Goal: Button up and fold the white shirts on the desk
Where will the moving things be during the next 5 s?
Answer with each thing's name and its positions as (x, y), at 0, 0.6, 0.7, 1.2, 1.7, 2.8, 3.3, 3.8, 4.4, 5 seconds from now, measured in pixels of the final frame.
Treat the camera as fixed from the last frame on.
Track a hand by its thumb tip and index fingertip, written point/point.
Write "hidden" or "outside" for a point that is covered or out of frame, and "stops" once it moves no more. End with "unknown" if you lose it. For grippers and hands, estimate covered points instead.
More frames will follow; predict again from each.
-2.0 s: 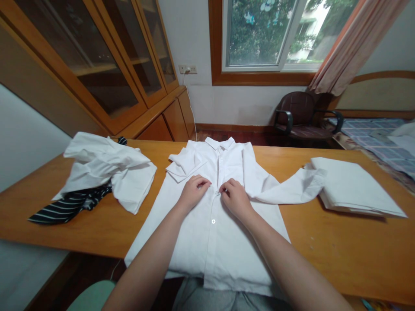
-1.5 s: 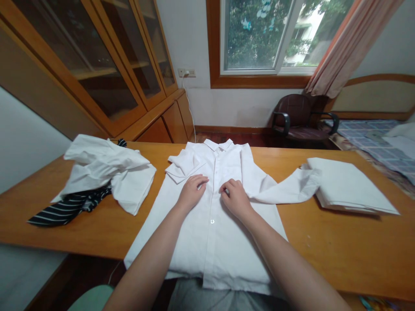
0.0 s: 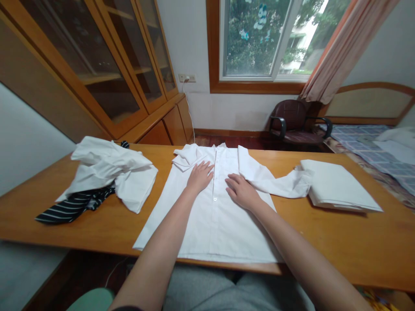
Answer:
left hand: (212, 173)/(215, 167) (212, 196)/(216, 195) (213, 200)/(215, 200) stops
right hand: (229, 188)/(225, 181) (231, 190)/(228, 184) (230, 190)/(227, 188) (218, 204)/(218, 203) (217, 202)/(218, 204) (219, 202)/(218, 204) (220, 203)/(218, 204) (220, 202)/(218, 204) (219, 202)/(219, 201) (219, 202)/(213, 194)

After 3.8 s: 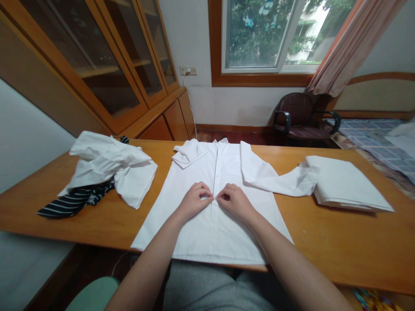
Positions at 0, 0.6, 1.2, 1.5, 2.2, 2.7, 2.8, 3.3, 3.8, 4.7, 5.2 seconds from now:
white button-up shirt: (215, 198) (215, 198) (215, 198) (215, 198) (215, 198) (215, 201) (216, 208) (216, 206) stops
left hand: (213, 198)/(213, 200) (213, 198)/(213, 200) (213, 198)/(214, 200) (213, 198)/(214, 200) (208, 192)/(213, 188) (209, 200)/(213, 189) (209, 205)/(213, 193) (178, 161)/(173, 157) (210, 179)/(215, 177) (210, 185)/(216, 185) (208, 181)/(212, 182)
right hand: (220, 199)/(218, 200) (219, 199)/(219, 198) (219, 198)/(213, 191) (218, 198)/(215, 196) (221, 197)/(220, 196) (223, 201)/(222, 201) (222, 204)/(223, 205) (224, 185)/(221, 185) (229, 182)/(225, 179) (231, 180)/(228, 179) (235, 196)/(231, 191)

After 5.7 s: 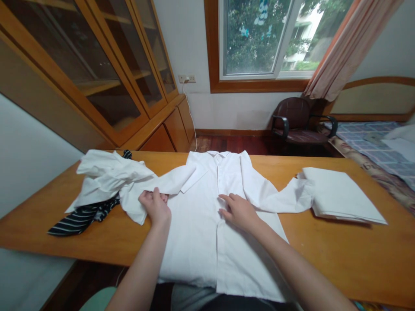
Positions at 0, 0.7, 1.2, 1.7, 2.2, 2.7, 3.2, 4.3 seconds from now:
white button-up shirt: (217, 216) (219, 215) (222, 218) (219, 208) (202, 179) (201, 197) (196, 198) (119, 167)
right hand: (223, 210)/(220, 197) (255, 200)/(252, 195) (224, 198)/(220, 178) (221, 175)/(221, 176) (246, 174)/(245, 177) (238, 203)/(231, 203) (214, 219)/(198, 212) (227, 210)/(217, 211)

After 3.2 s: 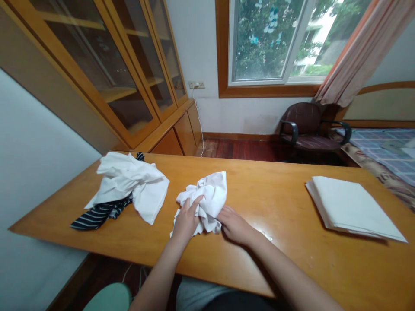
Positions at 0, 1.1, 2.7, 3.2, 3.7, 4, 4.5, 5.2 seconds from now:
white button-up shirt: (204, 201) (134, 168) (125, 167) stops
white collared shirt: (354, 206) (354, 206) (320, 182) (230, 199) (229, 199) (242, 195) (245, 193) (234, 191)
left hand: (193, 215)/(202, 196) (139, 177)/(138, 169) (201, 197)/(204, 191) (203, 196)/(207, 191) (211, 201)/(218, 195) (212, 201)/(218, 195) (233, 220)/(237, 205) (186, 196)/(182, 191)
right hand: (221, 224)/(206, 216) (234, 216)/(224, 215) (352, 191)/(352, 188) (250, 202)/(247, 194) (235, 206)/(227, 197) (276, 196)/(279, 189) (257, 200)/(250, 194) (255, 215)/(254, 205)

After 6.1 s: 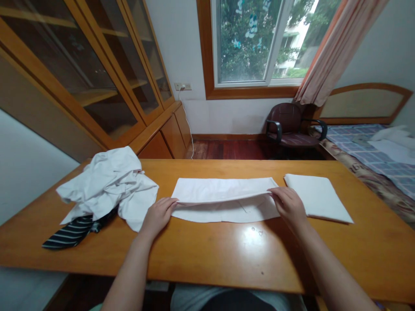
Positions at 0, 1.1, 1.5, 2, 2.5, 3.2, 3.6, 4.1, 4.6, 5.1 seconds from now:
white collared shirt: (224, 198) (211, 214) (221, 234) (222, 226) (221, 226) (221, 222) (223, 231) (227, 247) (227, 245) (224, 238)
left hand: (176, 204)/(179, 202) (167, 183)/(162, 177) (172, 208)/(170, 200) (174, 189)/(175, 186) (206, 219)/(215, 212) (206, 216)/(210, 204) (206, 229)/(211, 215) (205, 258)/(213, 246) (198, 219)/(195, 215) (190, 186)/(190, 179)
right hand: (272, 195)/(267, 193) (262, 208)/(261, 199) (273, 205)/(270, 208) (269, 185)/(268, 183) (234, 209)/(225, 204) (236, 207)/(232, 197) (239, 218)/(234, 208) (247, 232)/(250, 241) (249, 196)/(247, 194) (249, 185)/(244, 179)

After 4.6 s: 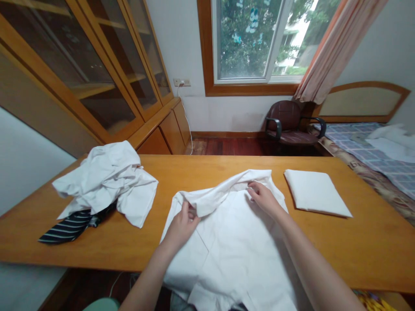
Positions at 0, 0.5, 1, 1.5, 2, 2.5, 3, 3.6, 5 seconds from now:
white collared shirt: (227, 239) (224, 231) (224, 231) (225, 233) (225, 234) (227, 231) (225, 229) (223, 220) (223, 217)
left hand: (198, 214)/(195, 209) (191, 180)/(191, 173) (213, 204)/(218, 197) (214, 206)/(218, 196) (216, 216)/(221, 203) (218, 224)/(221, 214) (217, 175)/(220, 175) stops
right hand: (250, 191)/(248, 189) (249, 180)/(245, 174) (236, 180)/(227, 169) (234, 192)/(228, 188) (232, 185)/(226, 176) (230, 184)/(226, 175) (229, 182)/(226, 178) (227, 174)/(225, 174) (222, 177)/(221, 178)

